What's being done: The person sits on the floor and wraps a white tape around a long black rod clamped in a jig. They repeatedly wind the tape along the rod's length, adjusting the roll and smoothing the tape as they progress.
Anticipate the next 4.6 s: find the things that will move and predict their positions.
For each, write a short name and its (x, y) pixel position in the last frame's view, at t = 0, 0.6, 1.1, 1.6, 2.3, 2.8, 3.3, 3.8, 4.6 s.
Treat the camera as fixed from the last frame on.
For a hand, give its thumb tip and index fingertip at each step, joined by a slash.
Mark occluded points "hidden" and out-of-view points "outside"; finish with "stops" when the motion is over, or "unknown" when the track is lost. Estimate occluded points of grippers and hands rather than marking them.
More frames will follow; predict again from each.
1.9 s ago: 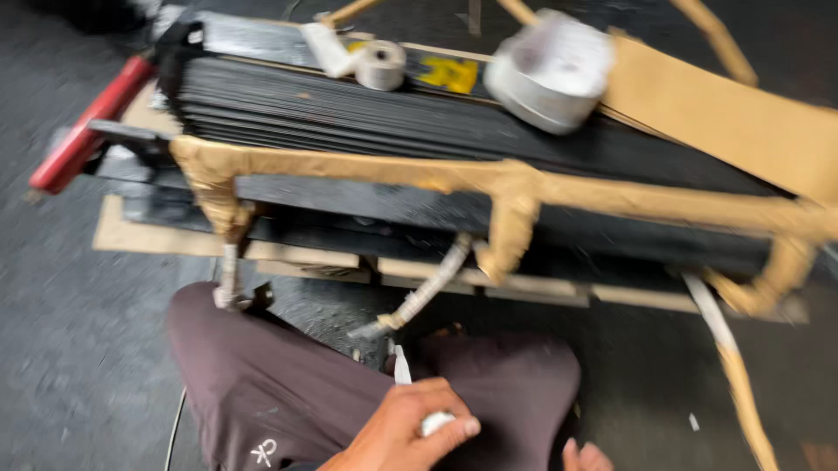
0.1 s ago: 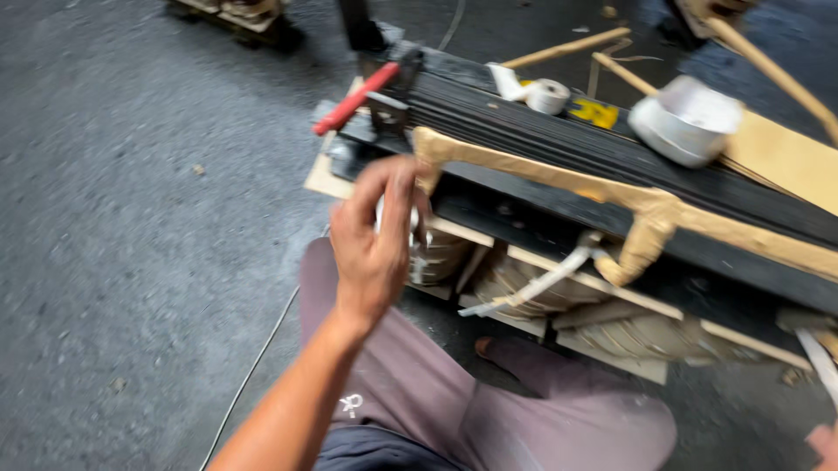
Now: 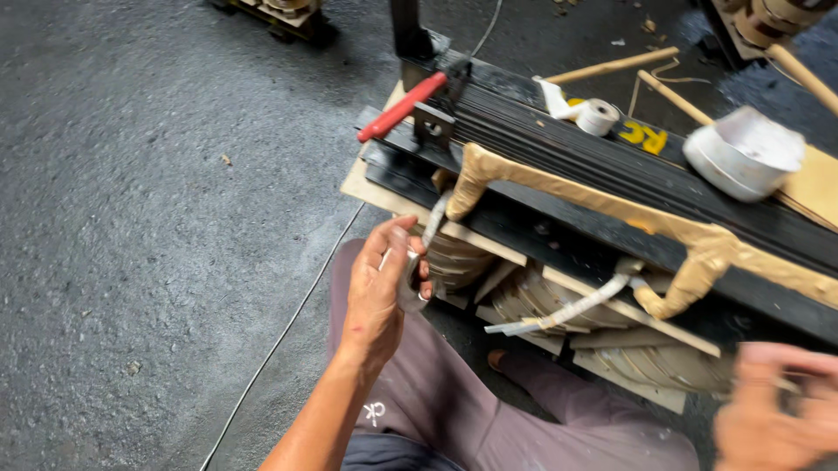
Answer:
white cloth tape roll: (403, 268) (455, 218) (539, 306) (578, 321) (571, 332) (529, 336) (566, 314) (536, 318) (543, 332)
left hand: (411, 239)/(417, 220) (471, 241)/(452, 180) (521, 326)/(537, 235) (521, 358)/(536, 312) (535, 362)/(522, 362) (516, 361)/(537, 307) (528, 343)/(528, 344) (533, 350)/(544, 261) (538, 362)/(562, 285)
right hand: (724, 353)/(762, 361) (544, 264)/(564, 241) (594, 268)/(569, 249) (656, 301)/(612, 263) (647, 323)/(610, 280) (579, 304)/(538, 281) (656, 277)/(588, 256) (654, 301)/(594, 259) (608, 277)/(559, 269)

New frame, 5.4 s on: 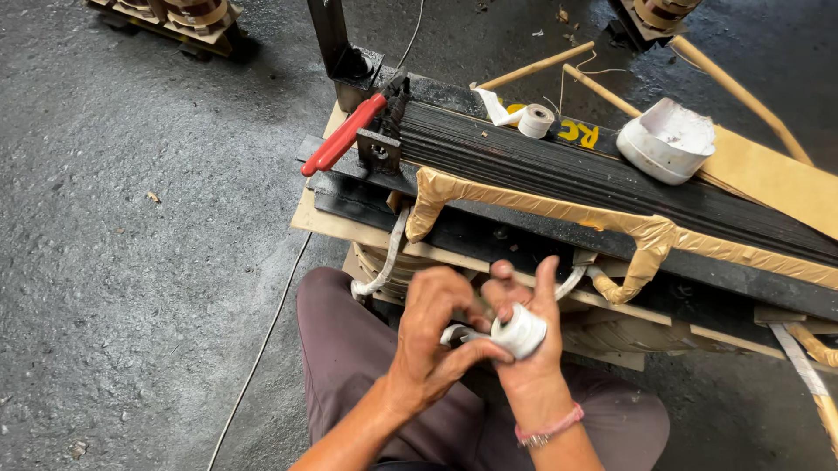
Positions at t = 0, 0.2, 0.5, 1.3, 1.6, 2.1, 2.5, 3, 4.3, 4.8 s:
white cloth tape roll: (519, 332) (517, 340) (524, 317) (512, 334) (502, 319) (527, 303) (511, 343) (531, 318) (535, 307) (485, 345)
left hand: (506, 352)/(483, 303) (518, 376)/(524, 304) (509, 321)/(496, 268) (492, 348)/(468, 314) (511, 353)/(511, 284) (499, 354)/(498, 356) (497, 356)/(492, 306) (501, 318)/(510, 296) (499, 339)/(485, 348) (469, 357)/(486, 310)
right hand: (558, 258)/(503, 274) (556, 276)/(510, 274) (605, 281)/(539, 263) (553, 261)/(500, 279) (554, 270)/(518, 268) (620, 268)/(549, 257) (542, 263)/(499, 273) (610, 296)/(541, 279) (613, 276)/(547, 266) (498, 268)/(460, 285)

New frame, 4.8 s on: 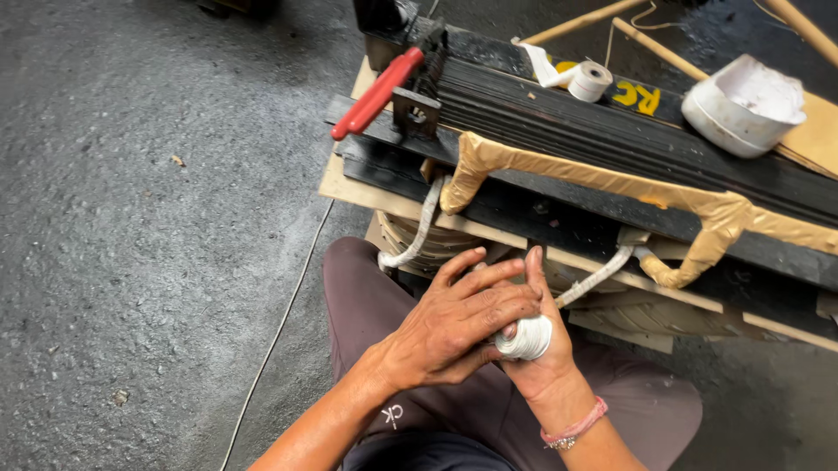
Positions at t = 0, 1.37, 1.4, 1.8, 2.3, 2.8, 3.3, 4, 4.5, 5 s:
white cloth tape roll: (525, 336) (547, 182) (543, 185) (540, 203) (500, 237) (489, 239) (497, 229) (497, 234) (467, 225) (474, 211)
left hand: (508, 349)/(532, 301) (458, 180)/(462, 164) (453, 179)/(457, 164) (433, 180)/(438, 163) (448, 192)/(447, 184) (458, 203)/(462, 187) (461, 222)/(459, 211) (461, 206)/(467, 218) (479, 211)/(509, 192) (562, 200)/(586, 208)
right hand: (542, 252)/(499, 269) (544, 191)/(572, 165) (540, 194)/(571, 165) (525, 213)/(557, 197) (495, 244)/(530, 224) (475, 242)/(504, 221) (482, 230)/(509, 215) (485, 234)/(504, 210) (465, 247)/(473, 230) (478, 207)/(470, 219)

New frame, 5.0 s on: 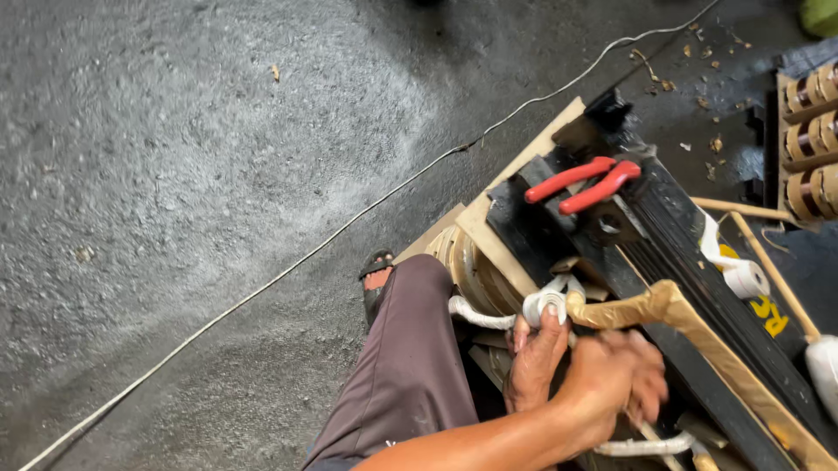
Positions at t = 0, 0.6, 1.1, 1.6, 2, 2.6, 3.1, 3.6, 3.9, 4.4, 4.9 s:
white cloth tape roll: (543, 307) (541, 277) (530, 285) (547, 269) (569, 295) (585, 322) (543, 345) (514, 339) (505, 320) (507, 324) (559, 276)
left hand: (637, 351)/(650, 368) (545, 274)/(532, 269) (536, 274)/(523, 271) (569, 262)/(551, 248) (559, 308)/(589, 280) (543, 285)/(585, 259) (526, 301)/(546, 292) (509, 294)/(498, 292) (506, 279)/(506, 295) (528, 314)/(520, 302) (575, 289)/(558, 258)
right hand: (552, 308)/(534, 311) (555, 294)/(540, 266) (554, 307)/(566, 299) (550, 335)/(564, 329) (545, 343)/(556, 341) (568, 324)/(609, 319) (537, 340)/(561, 327) (505, 336)/(525, 323) (484, 322)/(518, 307) (493, 324)/(499, 304) (582, 339)/(598, 336)

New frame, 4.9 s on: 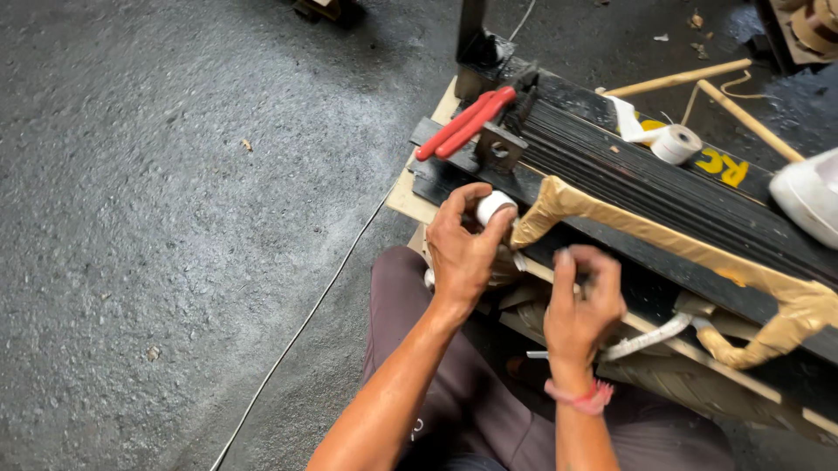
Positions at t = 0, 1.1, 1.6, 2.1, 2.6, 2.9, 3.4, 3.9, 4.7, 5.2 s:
white cloth tape roll: (495, 209) (535, 296) (533, 284) (490, 229) (546, 206) (558, 234) (548, 314) (508, 294) (518, 214) (521, 204)
left hand: (510, 215)/(490, 194) (529, 273)/(538, 270) (518, 256)/(535, 268) (489, 220)/(487, 204) (533, 208)/(536, 187) (520, 212)/(530, 201) (546, 287)/(552, 295) (509, 284)/(509, 272) (507, 210)/(514, 193) (515, 205)/(519, 197)
right hand: (546, 259)/(560, 251) (518, 291)/(531, 269) (514, 276)/(526, 266) (507, 254)/(512, 231) (560, 228)/(577, 200) (544, 251)/(573, 221) (529, 309)/(538, 282) (505, 295)/(502, 272) (552, 221)/(565, 211) (543, 223)/(550, 216)

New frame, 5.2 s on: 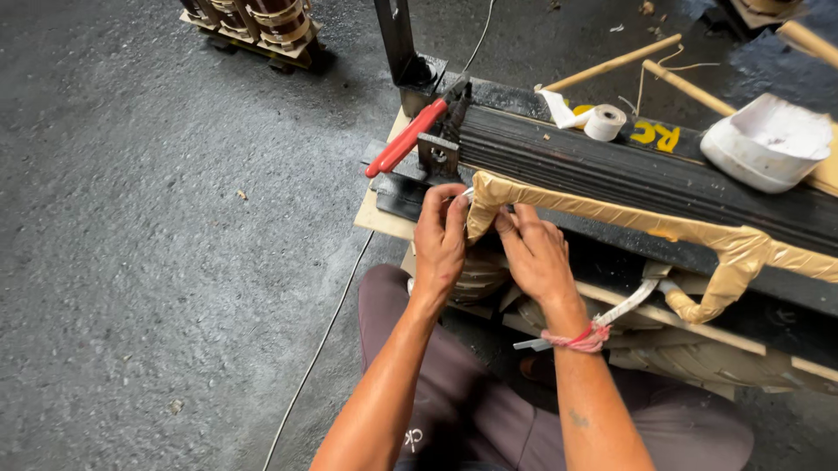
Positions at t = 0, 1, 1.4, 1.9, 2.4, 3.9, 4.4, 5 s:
white cloth tape roll: (469, 196) (500, 292) (440, 264) (460, 203) hidden (455, 237) (468, 206) (512, 253)
left hand: (462, 198)/(467, 190) (487, 276)/(498, 287) (439, 264)/(443, 248) (454, 197)/(459, 184) (462, 180)/(490, 206) (463, 230)/(458, 223) (456, 193)/(473, 195) (499, 233)/(515, 255)
right hand: (495, 211)/(505, 203) (496, 302)/(484, 278) (449, 280)/(441, 253) (498, 205)/(505, 216) (494, 202)/(489, 203) (483, 272)/(470, 242) (495, 214)/(477, 196) (520, 252)/(497, 253)

